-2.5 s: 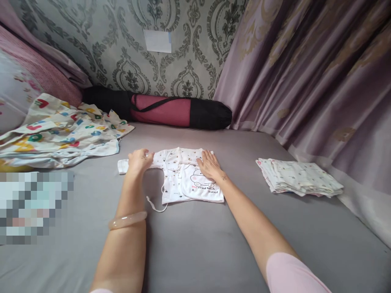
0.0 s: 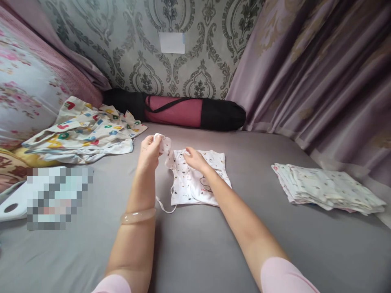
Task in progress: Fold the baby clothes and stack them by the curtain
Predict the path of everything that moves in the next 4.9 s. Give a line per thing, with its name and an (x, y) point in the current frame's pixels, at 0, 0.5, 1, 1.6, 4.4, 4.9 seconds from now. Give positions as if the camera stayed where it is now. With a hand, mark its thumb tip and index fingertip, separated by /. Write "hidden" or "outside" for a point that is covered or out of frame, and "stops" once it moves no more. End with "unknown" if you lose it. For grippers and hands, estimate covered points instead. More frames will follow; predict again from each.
left hand: (163, 133)/(161, 139) (183, 134)/(191, 135) (184, 164)/(186, 151) (189, 156)/(188, 149) (173, 157)/(176, 155) (181, 166)/(190, 164)
right hand: (183, 154)/(183, 148) (213, 147)/(199, 153) (210, 158)/(207, 147) (203, 158)/(201, 150) (188, 162)/(190, 156) (180, 150)/(182, 152)

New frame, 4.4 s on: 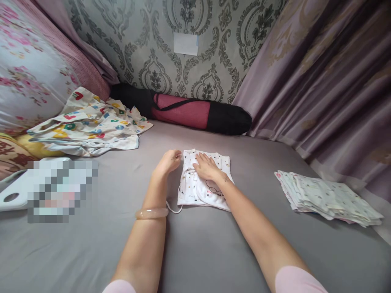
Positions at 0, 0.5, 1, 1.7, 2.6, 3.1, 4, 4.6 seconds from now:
white patterned baby shirt: (205, 180) (204, 179) (204, 180) (205, 179) (205, 179) (205, 179) (212, 183) (215, 183)
left hand: (180, 156)/(182, 154) (186, 166)/(195, 164) (186, 169)/(196, 166) (177, 164)/(185, 162) (190, 167)/(192, 166) (188, 178)/(190, 165) (168, 210)/(162, 215) (155, 173)/(151, 172)
right hand: (195, 163)/(195, 156) (186, 149)/(188, 152) (184, 147)/(184, 150) (187, 158)/(187, 151) (200, 165)/(199, 156) (212, 192)/(208, 178) (243, 190)/(232, 193) (251, 184)/(241, 189)

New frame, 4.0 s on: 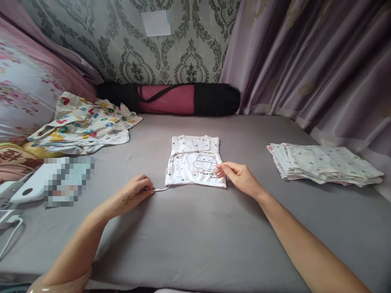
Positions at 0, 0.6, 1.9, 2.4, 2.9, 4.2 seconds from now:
left hand: (154, 189)/(151, 194) (137, 158)/(134, 159) (174, 183)/(177, 183) (169, 174)/(173, 171) (166, 177)/(171, 177) (171, 159)/(171, 160)
right hand: (221, 164)/(215, 169) (230, 157)/(225, 164) (226, 187)/(221, 187) (226, 174)/(220, 174) (227, 178)/(220, 181) (221, 158)/(219, 160)

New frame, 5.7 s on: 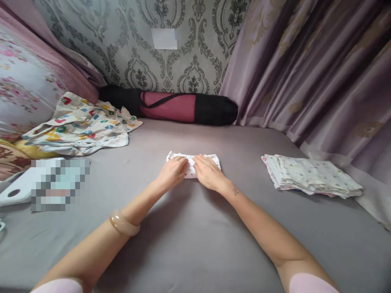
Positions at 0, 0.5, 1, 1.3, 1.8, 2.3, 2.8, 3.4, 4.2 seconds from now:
left hand: (186, 164)/(188, 166) (190, 169)/(190, 159) (189, 168)/(186, 159) (188, 168)/(185, 158) (185, 167)/(183, 159) (180, 165)/(177, 159) (171, 161)/(176, 156) (164, 158)/(170, 153) (159, 158)/(164, 151)
right hand: (196, 165)/(192, 159) (192, 171)/(190, 160) (193, 169)/(190, 160) (201, 164)/(203, 153) (202, 165)/(206, 157) (204, 166)/(208, 157) (190, 166)/(189, 158) (178, 165)/(179, 157) (162, 166)/(167, 155)

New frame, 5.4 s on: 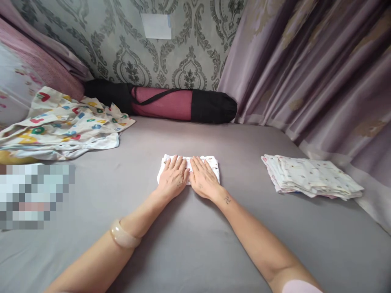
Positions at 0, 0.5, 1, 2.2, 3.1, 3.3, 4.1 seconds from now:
left hand: (187, 169)/(187, 160) (180, 167)/(177, 158) (175, 163)/(172, 157) (168, 155)/(167, 145) (160, 169)/(166, 170) (157, 168)/(164, 171) (186, 167)/(186, 157)
right hand: (191, 172)/(191, 159) (197, 170)/(200, 158) (202, 167)/(207, 158) (218, 160)/(219, 155) (221, 172)/(212, 173) (222, 174)/(213, 175) (190, 168)/(188, 157)

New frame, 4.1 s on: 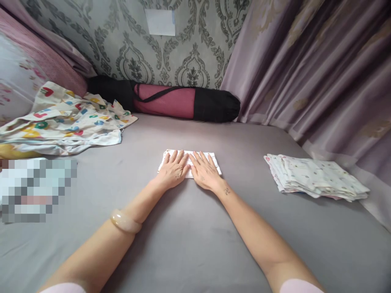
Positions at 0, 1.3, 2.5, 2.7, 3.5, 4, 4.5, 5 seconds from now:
white patterned baby shirt: (190, 164) (190, 164) (190, 164) (190, 164) (190, 164) (191, 166) (189, 165) (204, 163)
left hand: (188, 166)/(188, 155) (173, 154)/(174, 150) (154, 153)/(159, 147) (153, 154)/(158, 148) (167, 156)/(159, 163) (169, 159)/(163, 165) (169, 158)/(164, 161) (191, 150)/(182, 142)
right hand: (192, 167)/(190, 155) (202, 162)/(206, 154) (161, 159)/(165, 150) (161, 158)/(166, 150) (226, 153)/(225, 161) (216, 158)/(221, 169) (209, 164)/(212, 165) (224, 164)/(225, 160)

